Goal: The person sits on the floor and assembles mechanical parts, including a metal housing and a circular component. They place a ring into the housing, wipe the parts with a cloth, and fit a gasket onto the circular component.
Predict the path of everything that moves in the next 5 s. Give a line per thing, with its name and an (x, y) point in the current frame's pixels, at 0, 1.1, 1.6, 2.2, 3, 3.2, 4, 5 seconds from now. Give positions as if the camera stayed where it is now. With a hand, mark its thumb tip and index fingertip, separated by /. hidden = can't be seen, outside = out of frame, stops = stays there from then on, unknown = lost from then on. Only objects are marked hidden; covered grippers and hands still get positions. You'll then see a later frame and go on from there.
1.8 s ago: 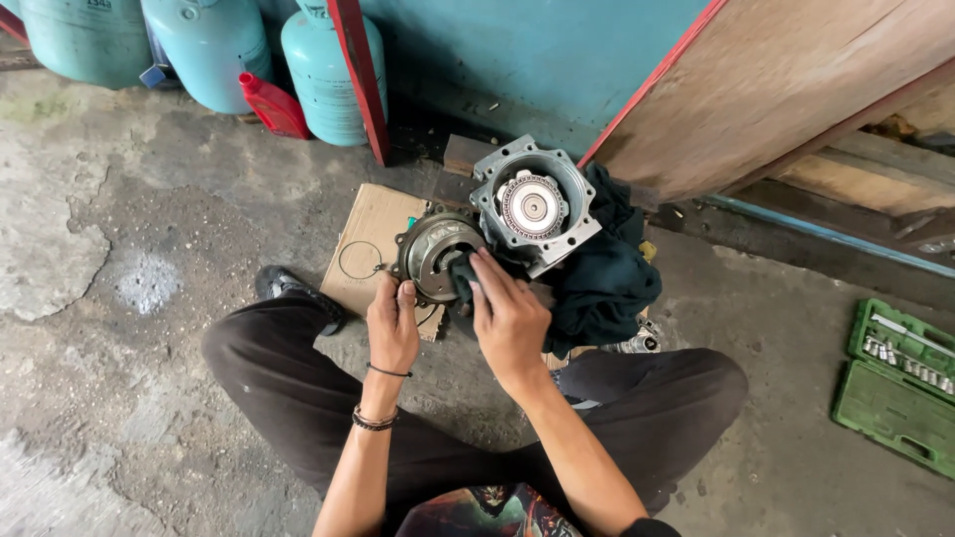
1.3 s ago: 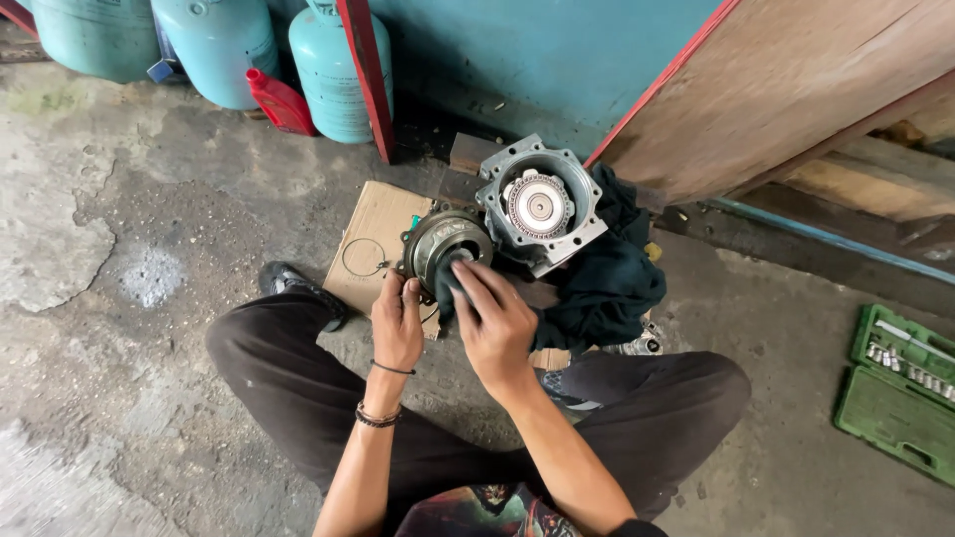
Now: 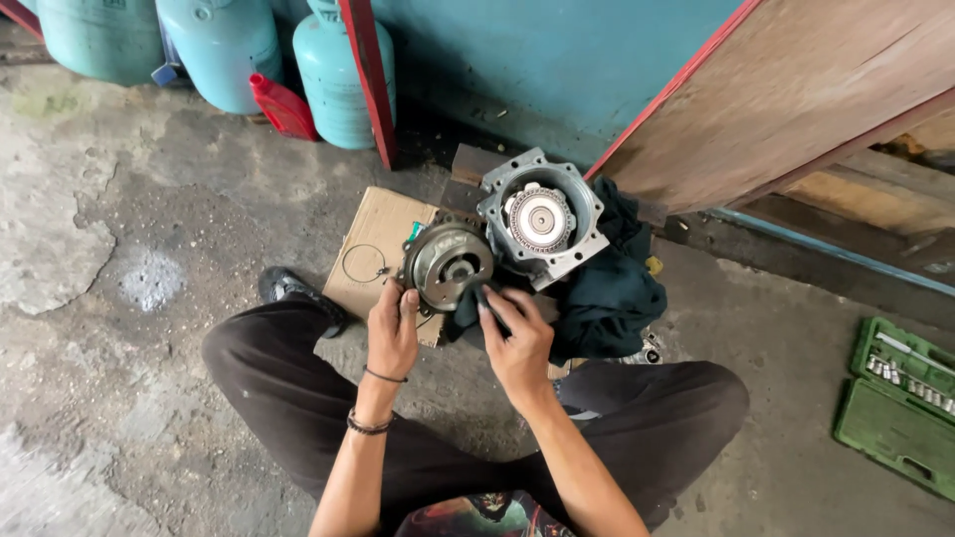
flat dark metal ring: (424, 316) (424, 316) (424, 316) (424, 316) (400, 326) (395, 328) (401, 372) (498, 317)
left hand: (410, 291)/(414, 304) (412, 295)/(412, 307) (411, 294)/(415, 307) (419, 304)/(414, 305) (401, 298)/(407, 295) (387, 295)/(397, 296) (360, 341)/(365, 343) (356, 344)/(356, 377)
right hand: (480, 303)/(481, 292) (488, 302)/(488, 292) (488, 319)/(491, 308) (620, 265)/(635, 254) (610, 301)/(667, 267) (609, 305)/(662, 273) (482, 387)/(498, 334) (529, 326)/(524, 327)

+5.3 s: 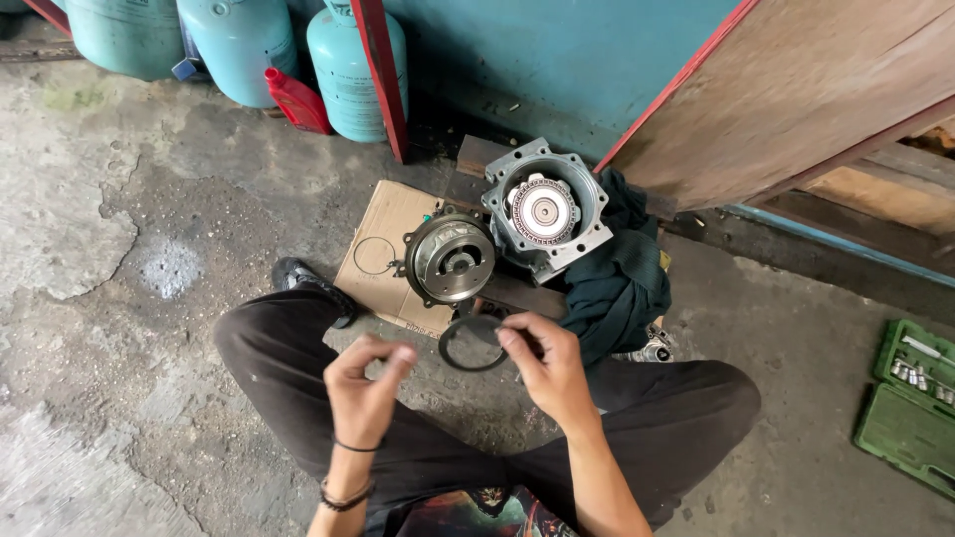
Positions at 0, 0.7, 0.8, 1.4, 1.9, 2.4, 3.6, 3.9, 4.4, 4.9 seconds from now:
flat dark metal ring: (475, 343) (463, 321) (472, 309) (462, 278) (460, 265) stops
left hand: (419, 349)/(413, 356) (441, 328)/(440, 322) (449, 331)/(446, 312) (440, 292)/(431, 279) (434, 274)/(427, 268) (431, 269)/(419, 261) (438, 276)/(426, 262) stops
right hand: (500, 334)/(495, 332) (487, 316)/(485, 311) (495, 307)/(492, 301) (488, 283)/(486, 283) (487, 268)/(491, 265) (484, 268)/(488, 268) (491, 264)/(491, 256) stops

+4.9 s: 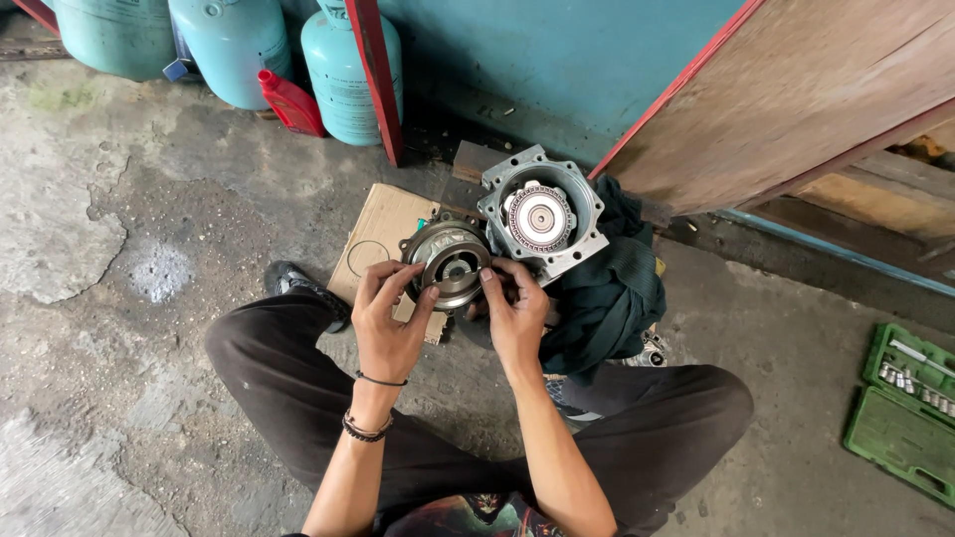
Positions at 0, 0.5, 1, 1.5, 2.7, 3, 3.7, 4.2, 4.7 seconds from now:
right hand: (484, 272)/(486, 264) (486, 272)/(488, 264) (489, 274)/(489, 265) (569, 230)/(572, 153) (548, 251)/(526, 194) (548, 241)/(539, 196) (526, 244)/(544, 212) (542, 253)/(550, 221) (540, 256)/(550, 220)

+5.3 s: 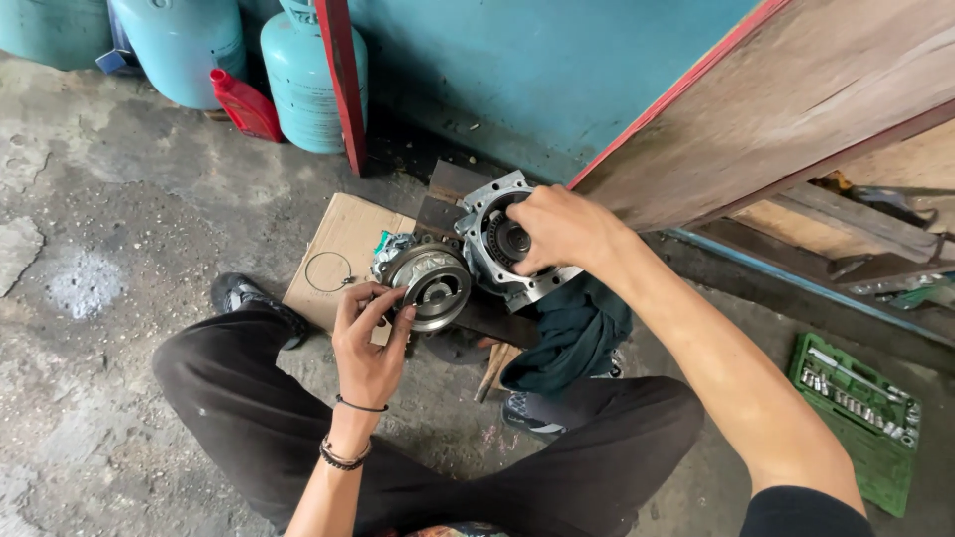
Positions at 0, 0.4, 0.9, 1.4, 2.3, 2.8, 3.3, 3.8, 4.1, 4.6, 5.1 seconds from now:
right hand: (526, 269)/(532, 232) (523, 272)/(528, 232) (525, 274)/(533, 233) (523, 270)/(531, 231) (535, 274)/(518, 223) (532, 267)/(516, 228) (531, 265)/(507, 207) (529, 266)/(506, 206) (530, 262)/(504, 219) (533, 263)/(503, 207) (531, 264)/(507, 210)

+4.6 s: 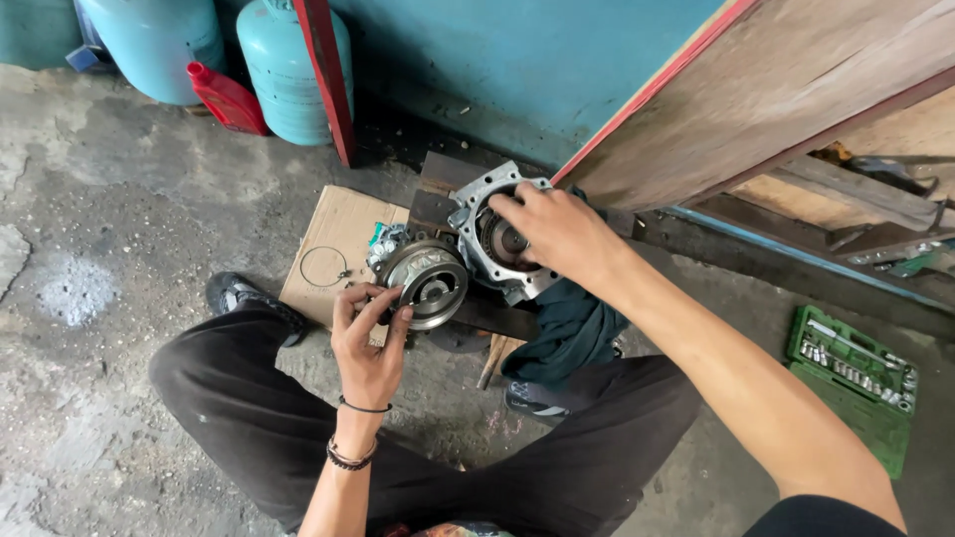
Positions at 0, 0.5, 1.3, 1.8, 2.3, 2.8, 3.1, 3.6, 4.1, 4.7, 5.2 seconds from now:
round metal compressor end plate: (424, 282) (424, 282) (424, 282) (424, 282) (424, 282) (432, 282) (432, 281) (428, 283) (421, 285) (427, 282) (428, 318)
flat dark metal ring: (433, 291) (432, 289) (431, 292) (436, 295) (446, 293) (443, 292) (444, 290) (437, 296) (431, 299) (435, 297) (439, 342)
left hand: (410, 303)/(403, 286) (411, 303)/(402, 284) (409, 305)/(400, 286) (415, 308)/(402, 287) (426, 313)/(377, 267) (439, 323)/(398, 275) (439, 318)/(398, 275) (435, 319)/(398, 279) (422, 316)/(389, 287) (423, 312)/(393, 285) (428, 359)/(393, 317)
right hand: (533, 256)/(500, 200) (531, 257)/(505, 202) (531, 231)/(524, 200) (499, 345)/(498, 328) (482, 364)/(480, 343) (494, 379)/(490, 354) (499, 358)/(498, 330) (497, 362)/(494, 331) (490, 355)/(492, 317) (458, 312)/(470, 296) (464, 351)/(480, 326)

